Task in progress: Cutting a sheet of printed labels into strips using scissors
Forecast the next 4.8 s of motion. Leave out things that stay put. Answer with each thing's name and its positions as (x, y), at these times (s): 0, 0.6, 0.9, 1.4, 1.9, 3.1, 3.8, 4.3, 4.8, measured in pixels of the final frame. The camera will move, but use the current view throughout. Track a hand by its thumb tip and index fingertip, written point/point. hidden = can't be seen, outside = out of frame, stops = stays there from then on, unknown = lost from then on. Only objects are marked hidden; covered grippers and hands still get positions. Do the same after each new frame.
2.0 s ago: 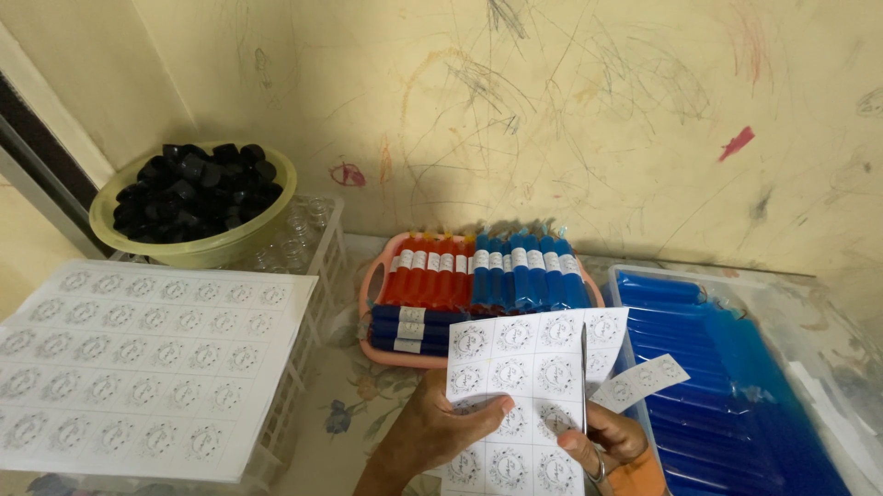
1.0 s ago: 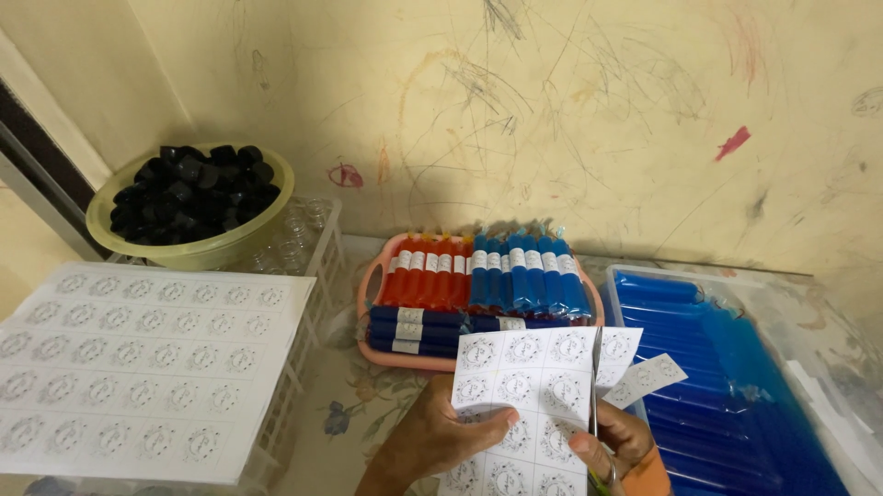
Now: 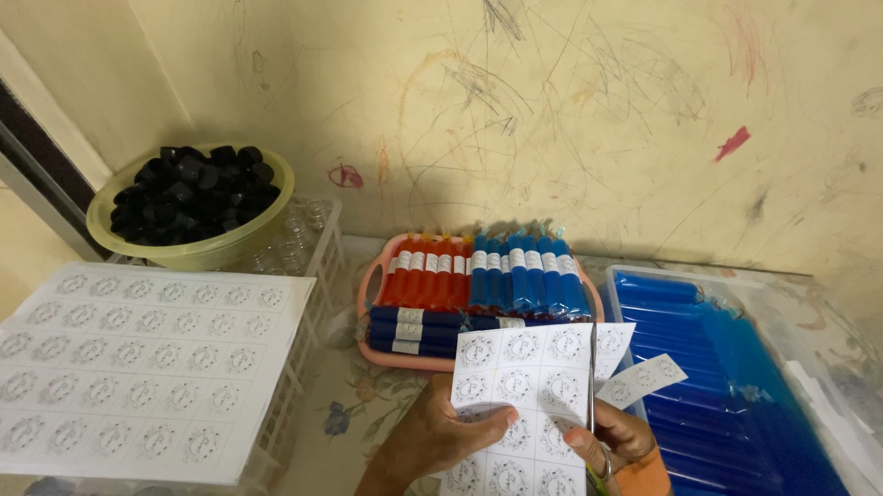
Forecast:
printed label sheet, three columns wide: (523, 419) (532, 425) (532, 426) (531, 426) (530, 427) (502, 340) (506, 349) stops
metal scissors: (592, 411) (603, 412) (602, 411) (601, 409) (599, 406) (621, 375) (620, 388) (612, 383) (606, 382)
strip of printed labels: (611, 354) (627, 365) (625, 362) (621, 360) hidden (623, 360) stops
left hand: (512, 414)/(501, 368) (526, 420)/(520, 375) (525, 421)/(503, 375) (525, 421)/(519, 378) (523, 420)/(513, 374) (483, 366)/(480, 326) (489, 367)/(482, 324) (490, 368)/(490, 333) (500, 379)/(504, 342)
right hand: (568, 435)/(567, 392) (578, 430)/(570, 385) (579, 434)/(572, 387) (580, 432)/(573, 391) (574, 435)/(576, 386) (582, 388)/(571, 380) (570, 412)/(574, 411) (561, 405)/(570, 412) (558, 406)/(565, 407)

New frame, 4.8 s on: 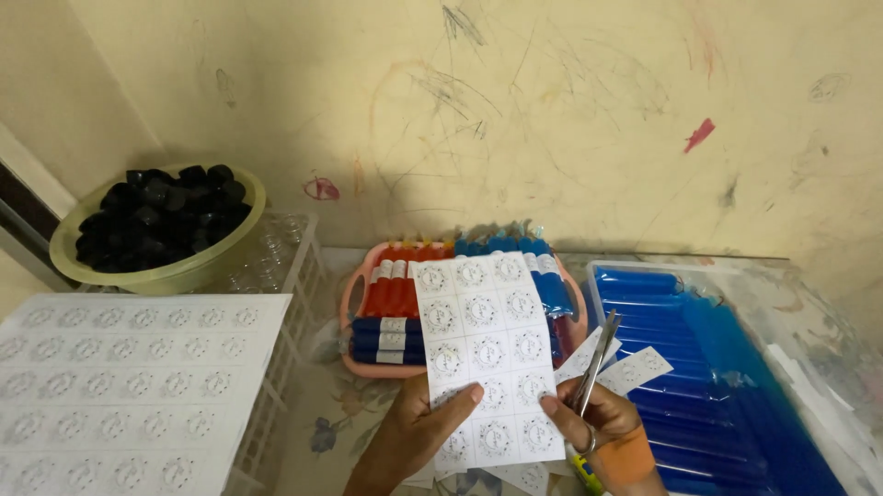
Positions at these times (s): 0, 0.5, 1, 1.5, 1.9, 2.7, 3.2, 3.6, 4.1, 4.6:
printed label sheet, three columns wide: (488, 355) (490, 363) (502, 372) (504, 374) (506, 375) (521, 358) (418, 297) (445, 306) (466, 315) (453, 310)
metal scissors: (589, 379) (576, 382) (596, 378) (596, 380) (597, 382) (618, 370) (532, 459) (528, 436) (524, 441) (521, 441)
left hand: (478, 385)/(483, 347) (479, 387)/(473, 347) (486, 390)/(488, 352) (488, 392)/(492, 357) (492, 395)/(499, 362) (500, 392)/(509, 364) (426, 346)/(430, 323) (442, 355)/(401, 393) (450, 358)/(426, 394) (463, 370)/(461, 378)
right hand: (544, 406)/(551, 407) (531, 415)/(540, 416) (548, 398)/(558, 394) (546, 403)/(554, 402) (547, 405)/(555, 404) (561, 391)/(573, 388) (518, 487)/(519, 488) (527, 471)/(501, 463) (521, 479)/(500, 471) (519, 479)/(496, 470)

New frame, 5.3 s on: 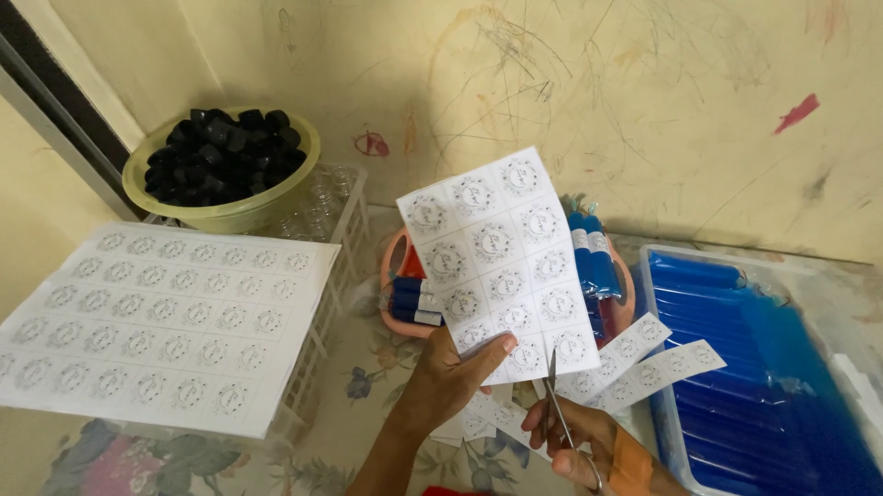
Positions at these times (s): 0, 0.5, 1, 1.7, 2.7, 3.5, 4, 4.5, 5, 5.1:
printed label sheet, three columns wide: (502, 276) (503, 282) (501, 289) (502, 296) (500, 301) (498, 300) (495, 300) (510, 318) stops
left hand: (511, 343)/(508, 331) (509, 347)/(507, 322) (507, 350)/(504, 321) (506, 350)/(502, 313) (503, 346)/(498, 314) (500, 347)/(494, 311) (498, 345)/(493, 314) (510, 355)/(502, 311) stops
right hand: (555, 447)/(525, 432) (557, 452)/(525, 436) (558, 454)/(526, 438) (559, 454)/(527, 435) (545, 447)/(536, 445) (538, 448)/(544, 453) (535, 448)/(546, 452) (538, 450)/(538, 442) stops

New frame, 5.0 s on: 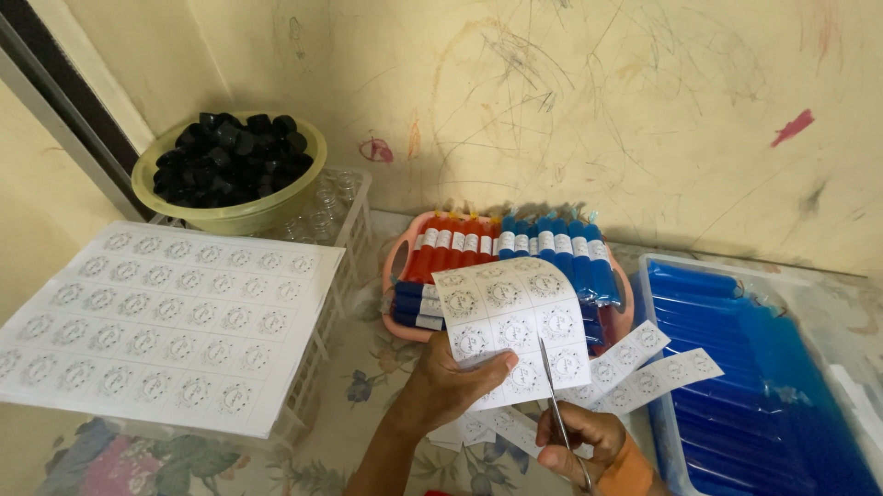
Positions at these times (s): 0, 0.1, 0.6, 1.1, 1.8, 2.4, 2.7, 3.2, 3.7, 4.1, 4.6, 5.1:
printed label sheet, three columns wide: (512, 322) (512, 322) (511, 322) (517, 327) (520, 330) (522, 337) (499, 321) (495, 312) (511, 326) stops
left hand: (512, 363)/(504, 319) (513, 361)/(507, 321) (512, 360)/(506, 316) (517, 370)/(513, 321) (521, 369)/(515, 322) (519, 370)/(515, 329) (499, 345)/(499, 302) (495, 339)/(495, 320) (508, 354)/(490, 366) (499, 374)/(506, 357) (503, 371)/(508, 358) (511, 371)/(488, 368)
right hand: (537, 453)/(540, 449) (535, 452)/(539, 450) (534, 453)/(554, 455) (534, 450)/(541, 447) (535, 448)/(543, 446) (537, 448)/(545, 446) (531, 451)/(545, 448) (527, 451)/(541, 448) (534, 450)/(531, 437) (541, 457)/(527, 424) (541, 453)/(532, 431) (539, 451)/(542, 440)

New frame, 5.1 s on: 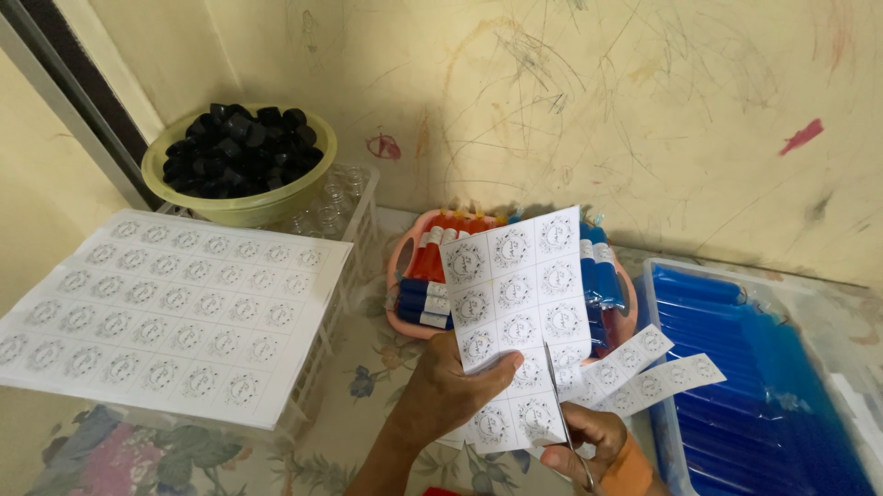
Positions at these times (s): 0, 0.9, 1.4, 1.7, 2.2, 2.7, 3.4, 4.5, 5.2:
printed label sheet, three columns wide: (519, 331) (516, 330) (525, 338) (533, 349) (534, 349) (532, 347) (531, 347) (543, 358) (542, 359)
left hand: (516, 371)/(493, 367) (501, 368)/(507, 352) (506, 379)/(515, 362) (523, 383)/(522, 375) (520, 382)/(523, 375) (517, 378)/(521, 373) (505, 383)/(520, 372) (538, 387)/(532, 353) (530, 396)/(528, 383)
right hand: (541, 452)/(544, 441) (539, 450)/(543, 441) (549, 456)/(529, 422) (553, 460)/(526, 403) (556, 457)/(526, 415) (552, 456)/(532, 414) (549, 452)/(543, 432) (556, 452)/(535, 417) (556, 451)/(540, 410)

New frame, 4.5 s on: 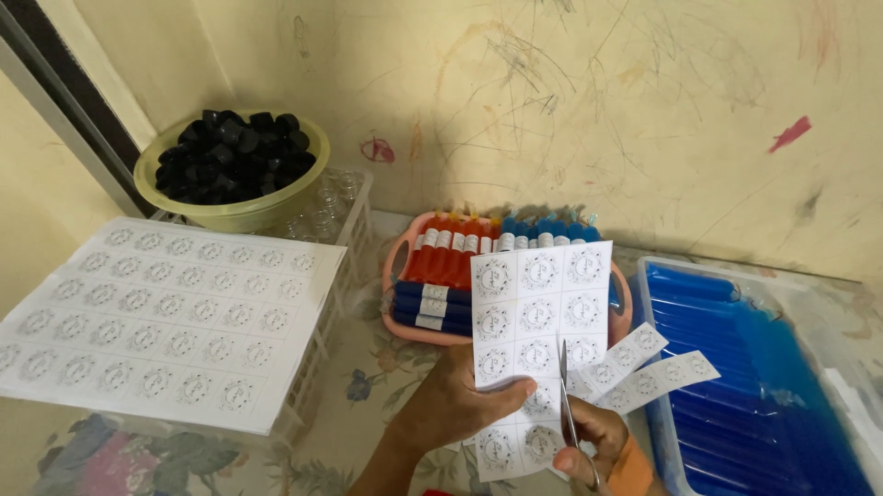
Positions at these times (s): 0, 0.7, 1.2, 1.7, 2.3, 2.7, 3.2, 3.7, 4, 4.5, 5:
printed label sheet, three columns wide: (537, 357) (536, 357) (535, 356) (532, 354) (537, 359) (546, 370) (544, 369) (542, 367) (542, 367) (540, 366) (554, 381)
metal scissors: (568, 411) (568, 407) (566, 405) (566, 403) (568, 403) (576, 408) (575, 405) (574, 402) (574, 402) (572, 401) (586, 403)
left hand: (532, 385)/(526, 352) (525, 395)/(522, 382) (521, 391)/(520, 379) (522, 392)/(522, 380) (533, 387)/(533, 356) (545, 398)/(543, 374) (543, 398)/(537, 380) (541, 396)/(531, 379) (540, 396)/(523, 384) (538, 396)/(523, 383) (552, 410)/(556, 386)
right hand: (551, 449)/(530, 416) (551, 449)/(535, 408) (551, 446)/(538, 408) (551, 446)/(549, 431) (551, 444)/(539, 407) (563, 445)/(544, 394) (558, 443)/(545, 393) (557, 443)/(544, 397) (554, 441)/(547, 396) (552, 441)/(545, 396) (567, 440)/(551, 389)

